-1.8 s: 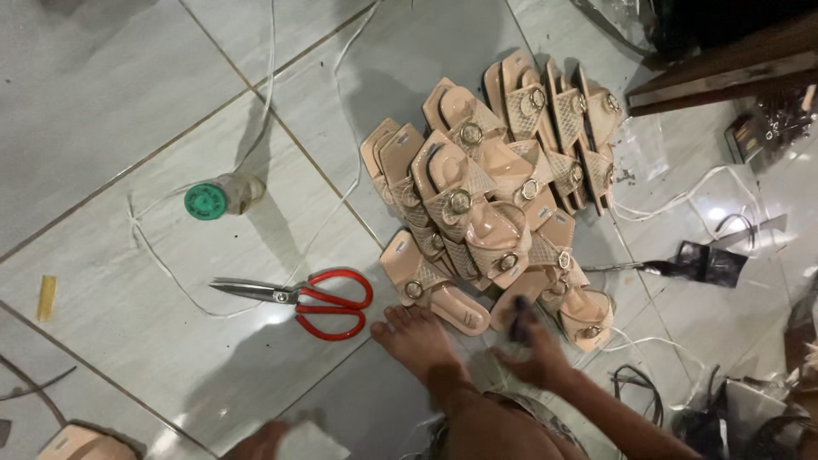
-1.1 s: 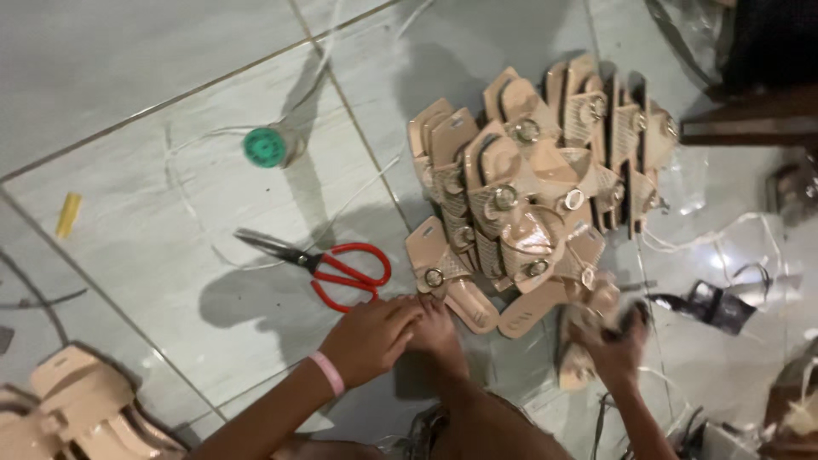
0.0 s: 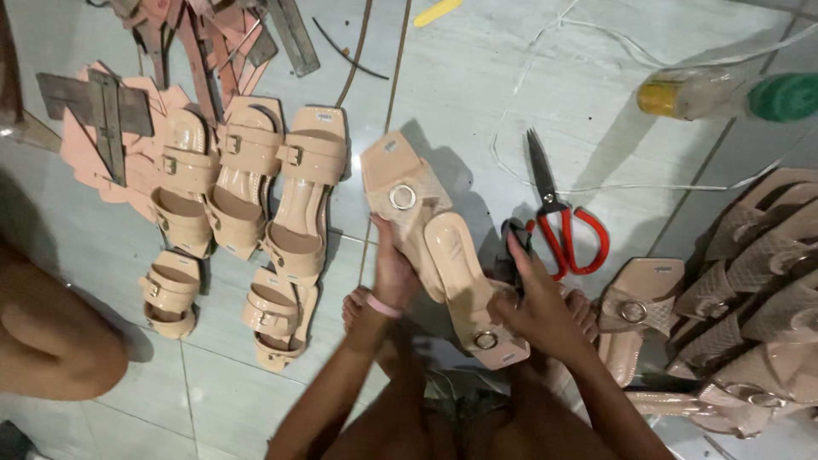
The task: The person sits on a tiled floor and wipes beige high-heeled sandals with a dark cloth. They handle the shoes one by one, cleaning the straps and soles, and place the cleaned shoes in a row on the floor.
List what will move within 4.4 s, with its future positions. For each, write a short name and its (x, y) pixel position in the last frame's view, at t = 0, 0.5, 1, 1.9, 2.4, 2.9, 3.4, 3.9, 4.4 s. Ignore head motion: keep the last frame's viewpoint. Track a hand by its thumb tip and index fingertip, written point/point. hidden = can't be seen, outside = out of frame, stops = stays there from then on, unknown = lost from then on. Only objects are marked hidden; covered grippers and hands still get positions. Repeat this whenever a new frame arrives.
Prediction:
dark cloth: (513, 252) (591, 252) (801, 102) (784, 129) (791, 132) (798, 135) (683, 146) (738, 165) (494, 215)
beige sandal with ring buckle: (406, 211) (439, 214) (484, 234) (504, 250) (506, 256) (450, 217) (441, 215) (437, 225) (437, 228)
clear bottle with green cap: (725, 97) (725, 97) (713, 99) (724, 100) (718, 102) (713, 103) (633, 117) (666, 125) (678, 120)
left hand: (376, 215)/(426, 198) (370, 199)/(459, 203) (402, 214)/(509, 232) (429, 235)/(511, 259) (473, 268)/(502, 241) (471, 262)/(435, 165) (469, 242)/(446, 176) (463, 249)/(451, 180) (469, 252)/(455, 182)
right hand: (495, 298)/(515, 236) (571, 270)/(579, 241) (785, 153)/(774, 130) (737, 100)/(792, 83) outside/(801, 158) (787, 125)/(802, 101) (682, 155)/(675, 143) (713, 184)/(726, 151) (524, 240)/(500, 210)

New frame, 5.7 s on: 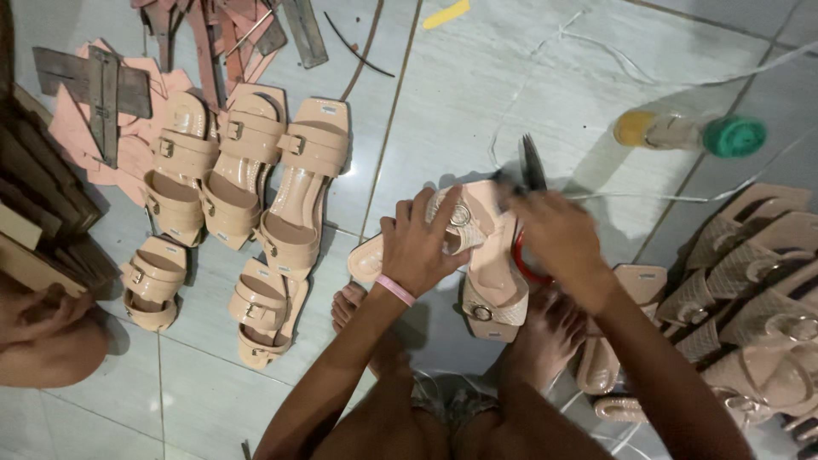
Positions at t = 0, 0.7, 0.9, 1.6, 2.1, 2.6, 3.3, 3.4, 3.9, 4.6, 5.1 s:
dark cloth: (511, 187) (514, 244) (490, 218) (539, 231) (471, 205) (462, 318) (473, 208) (448, 234) (642, 217) (490, 238) (462, 230)
beige sandal with ring buckle: (441, 230) (447, 231) (445, 231) (444, 211) (445, 198) (435, 186) (455, 201) (445, 200) (375, 178) stops
beige sandal with ring buckle: (493, 287) (493, 287) (493, 287) (493, 287) (493, 287) (493, 287) (493, 287) (493, 287) (493, 287) (471, 228) (459, 218)
left hand: (469, 255)/(456, 188) (470, 259)/(458, 189) (473, 263)/(457, 191) (428, 229)/(437, 206) (383, 234)/(431, 194) (370, 232)/(424, 192) (397, 251)/(426, 205) (411, 239)/(427, 204) (442, 268)/(390, 218) (420, 248)/(434, 215) (417, 245)/(430, 211)
right hand: (532, 221)/(512, 200) (525, 274)/(508, 246) (507, 259)/(490, 228) (533, 266)/(527, 254) (476, 252)/(468, 212) (488, 352)/(479, 334) (465, 246)/(454, 217) (471, 246)/(458, 213) (621, 238)/(609, 252) (508, 268)/(492, 234) (485, 247)/(463, 219)

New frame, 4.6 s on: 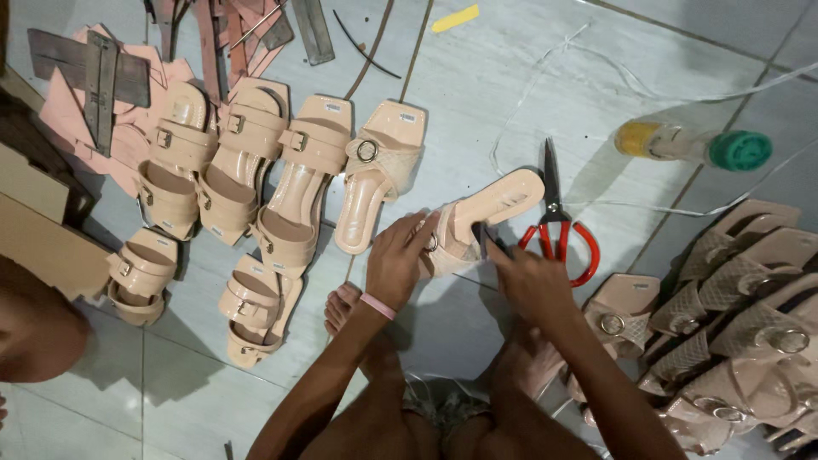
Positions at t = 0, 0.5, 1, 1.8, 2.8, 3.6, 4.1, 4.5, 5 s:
dark cloth: (488, 238) (460, 229) (538, 175) (502, 229) (501, 243) (508, 232) (508, 226) (484, 247) (550, 274)
beige sandal with ring buckle: (470, 225) (459, 215) (454, 212) (466, 219) (469, 173) (471, 170) (463, 171) (467, 175) (351, 286)
left hand: (418, 246)/(432, 214) (415, 244)/(428, 209) (411, 244)/(425, 206) (432, 247)/(443, 216) (463, 210)/(450, 193) (464, 210)/(452, 194) (460, 210)/(448, 194) (467, 228)/(448, 204) (344, 326)/(337, 291)
right hand: (506, 268)/(490, 233) (483, 247)/(461, 218) (538, 214)/(530, 181) (526, 257)/(505, 228) (509, 268)/(502, 243) (501, 267)/(498, 240) (498, 249)/(494, 225) (498, 273)/(487, 246) (549, 317)/(538, 292)

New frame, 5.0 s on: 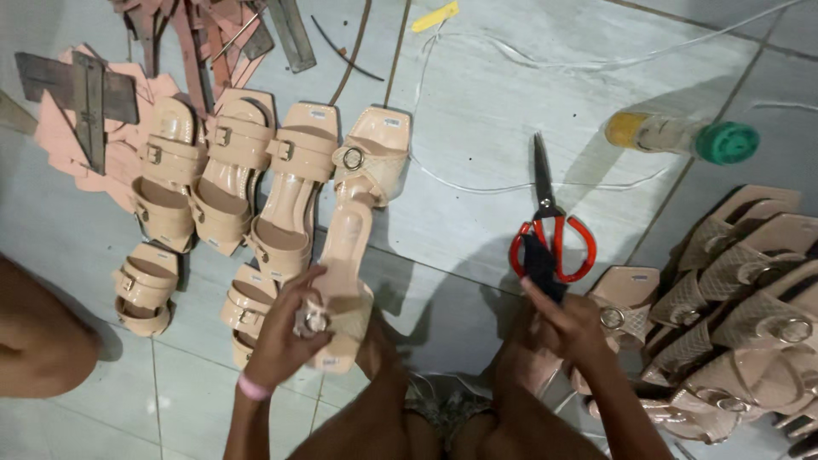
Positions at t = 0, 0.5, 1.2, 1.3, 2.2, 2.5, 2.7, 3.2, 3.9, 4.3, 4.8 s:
dark cloth: (541, 266) outside outside outside (664, 262) (735, 167) (735, 179) (666, 221) (467, 260) (496, 263) (503, 280)
beige sandal with ring buckle: (339, 291) (355, 234) stops
beige sandal with ring buckle: (775, 322) (775, 322) (775, 322) (811, 308) (453, 238) (442, 238) (440, 240) (450, 238) (458, 234) stops
beige sandal with ring buckle: hidden hidden (782, 362) (788, 362) (484, 288) (474, 289) (472, 289) (479, 296) (490, 315) stops
clear bottle with green cap: (680, 137) (680, 137) (680, 137) (680, 137) (680, 137) (680, 137) (677, 150) (731, 143) stops
left hand: (335, 331)/(325, 297) (449, 293)/(472, 260) (580, 341)/(598, 315) (579, 341)/(602, 316) (465, 254)/(453, 232) (459, 251)/(431, 222) (456, 252)/(431, 225) (460, 259)/(414, 215) (509, 279)/(496, 222) (503, 287)/(492, 265) (483, 270)/(472, 265)
right hand: (543, 309)/(530, 285) outside (714, 333)/outside (733, 335)/outside (679, 297)/(686, 269) (723, 187)/(759, 155) (713, 178)/(769, 151) (677, 252)/(681, 239) (540, 297)/(556, 256) (544, 281)/(540, 260) (558, 274)/(546, 275)

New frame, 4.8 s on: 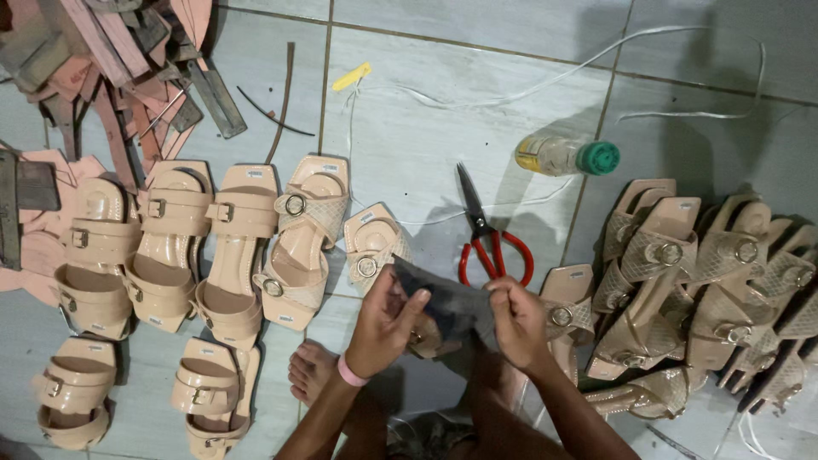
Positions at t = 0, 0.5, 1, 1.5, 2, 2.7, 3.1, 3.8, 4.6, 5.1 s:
dark cloth: (445, 304) (446, 304) (483, 294) (551, 293) (592, 182) (636, 181) (653, 192) (679, 173) (704, 153) (467, 280)
beige sandal with ring buckle: (378, 256) (378, 256) (378, 256) (378, 256) (365, 279) (362, 269) (356, 243) stops
beige sandal with ring buckle: (426, 335) (426, 335) (426, 335) (426, 335) (408, 328) (412, 317) (400, 313) (380, 348) (401, 294) (402, 289)
clear bottle with green cap: (566, 156) (566, 156) (566, 156) (566, 156) (555, 161) (567, 162) (573, 176) (592, 155) (610, 135) (569, 137)
left hand: (423, 298)/(413, 294) (434, 291)/(420, 252) (446, 301)/(456, 291) (438, 322)/(446, 307) (370, 301)/(366, 286) (395, 282)/(350, 259) (396, 304)/(359, 269) (367, 399)/(373, 354) (373, 326)/(370, 292) (384, 321)/(375, 290)
right hand: (494, 290)/(484, 293) (475, 317)/(463, 306) (481, 302)/(472, 280) (517, 307)/(553, 285) (555, 184)/(588, 179) (574, 158)/(643, 160) (610, 165)/(665, 173) (752, 189)/(751, 168) (694, 171)/(676, 159) (480, 288)/(462, 269)

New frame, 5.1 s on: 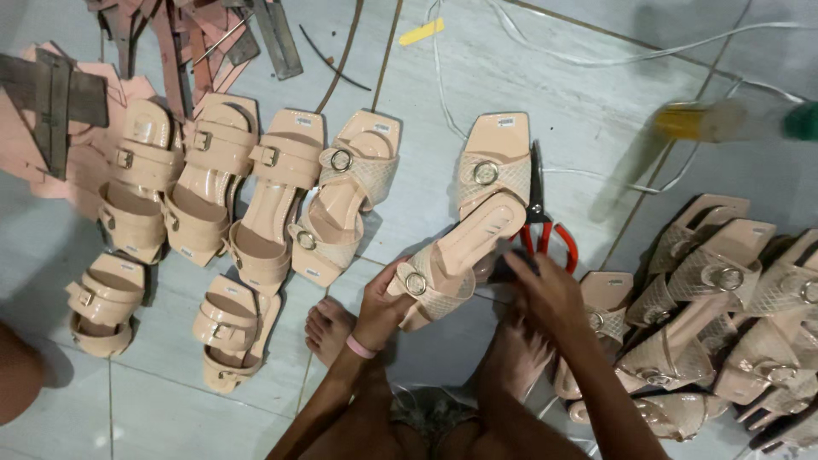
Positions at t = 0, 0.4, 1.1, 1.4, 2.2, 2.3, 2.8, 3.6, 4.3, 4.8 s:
dark cloth: (514, 266) (510, 250) (455, 275) (494, 238) (526, 258) (525, 270) (441, 328) (513, 264) (484, 280) (465, 212)
beige sandal with ring buckle: (495, 183) (495, 183) (495, 183) (495, 183) (495, 183) (495, 183) (495, 183) (495, 183) (512, 186) (515, 187)
beige sandal with ring buckle: (454, 262) (452, 261) (454, 261) (453, 266) (455, 261) (456, 261) (469, 258) (413, 240) (414, 219) (414, 219)
left hand: (419, 290)/(414, 256) (383, 289)/(410, 254) (425, 300)/(420, 257) (425, 299)/(416, 257) (348, 265)/(413, 240) (347, 262)/(416, 236) (384, 269)/(427, 235) (383, 285)/(359, 262) (462, 272)/(450, 231) (461, 277)/(432, 223)
right hand: (525, 277)/(512, 253) (523, 281)/(514, 247) (463, 292)/(447, 285) (508, 261)/(484, 226) (534, 282)/(525, 248) (531, 292)/(524, 263) (458, 347)/(444, 312) (512, 286)/(510, 252) (500, 300)/(486, 267) (481, 236)/(470, 204)

